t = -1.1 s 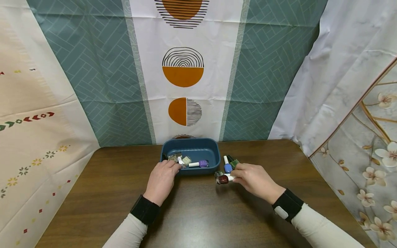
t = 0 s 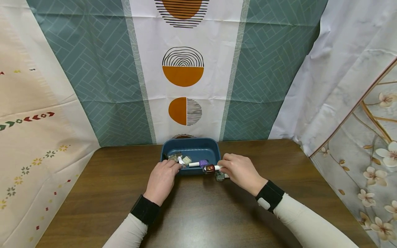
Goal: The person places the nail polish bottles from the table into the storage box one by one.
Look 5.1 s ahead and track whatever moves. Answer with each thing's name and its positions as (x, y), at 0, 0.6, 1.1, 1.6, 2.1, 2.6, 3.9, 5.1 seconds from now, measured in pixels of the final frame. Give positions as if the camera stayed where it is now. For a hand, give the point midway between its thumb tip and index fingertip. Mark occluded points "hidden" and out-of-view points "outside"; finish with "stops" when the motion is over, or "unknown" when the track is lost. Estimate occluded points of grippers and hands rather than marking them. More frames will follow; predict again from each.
dark red nail polish bottle: (211, 169) (202, 161) (197, 161) (195, 163) stops
right hand: (218, 169) (208, 162) (203, 161) (200, 163) (200, 164) (200, 165) (204, 156) (228, 158)

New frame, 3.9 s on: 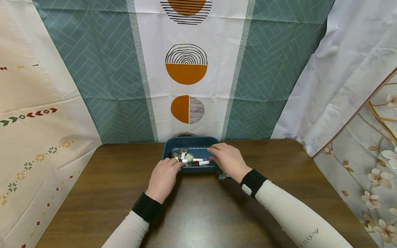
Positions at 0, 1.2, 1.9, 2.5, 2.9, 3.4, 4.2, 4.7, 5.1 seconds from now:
right hand: (207, 155) (230, 157) (234, 164) (234, 165) (233, 165) (233, 165) (234, 165) (235, 166) (234, 162)

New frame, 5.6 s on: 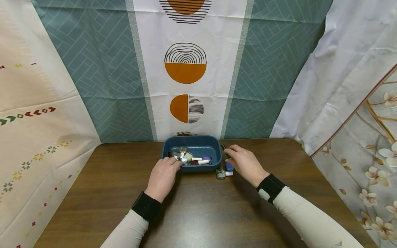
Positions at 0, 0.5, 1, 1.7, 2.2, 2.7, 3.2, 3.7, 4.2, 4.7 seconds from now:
dark green nail polish bottle with black cap: (226, 151) (216, 149) (210, 149) stops
right hand: (223, 157) (213, 155) (208, 155) (207, 156) (207, 158) (208, 159) (208, 160) (208, 160) (207, 158) (208, 155)

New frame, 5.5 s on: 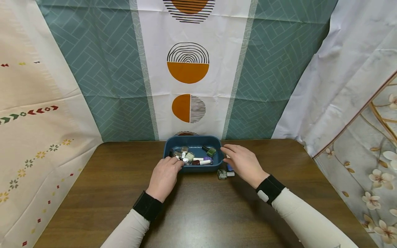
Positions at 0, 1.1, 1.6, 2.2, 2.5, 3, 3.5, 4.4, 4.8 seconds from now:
blue nail polish bottle with white cap: (230, 167) (230, 167) (230, 164) (229, 163) (229, 163) (229, 162) (229, 162) (232, 159) (231, 155)
right hand: (221, 155) (229, 166) (228, 167) (228, 167) (227, 168) (226, 168) (226, 168) (228, 164) (228, 160)

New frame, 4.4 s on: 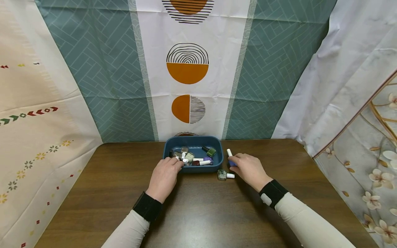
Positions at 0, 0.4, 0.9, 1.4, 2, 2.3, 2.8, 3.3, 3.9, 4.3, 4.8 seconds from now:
blue nail polish bottle with white cap: (231, 159) (231, 155) (230, 151) (224, 149) (215, 150) (212, 150) (209, 152) (207, 153) stops
right hand: (228, 165) (228, 160) (226, 157) (221, 155) (212, 156) (209, 156) (205, 157) (204, 158) stops

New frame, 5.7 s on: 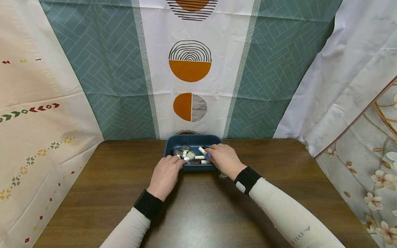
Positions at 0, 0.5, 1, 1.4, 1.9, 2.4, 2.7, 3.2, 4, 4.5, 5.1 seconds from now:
right hand: (205, 156) (209, 157) (214, 160) (220, 164) (225, 168) (227, 173) (228, 175) (228, 177) stops

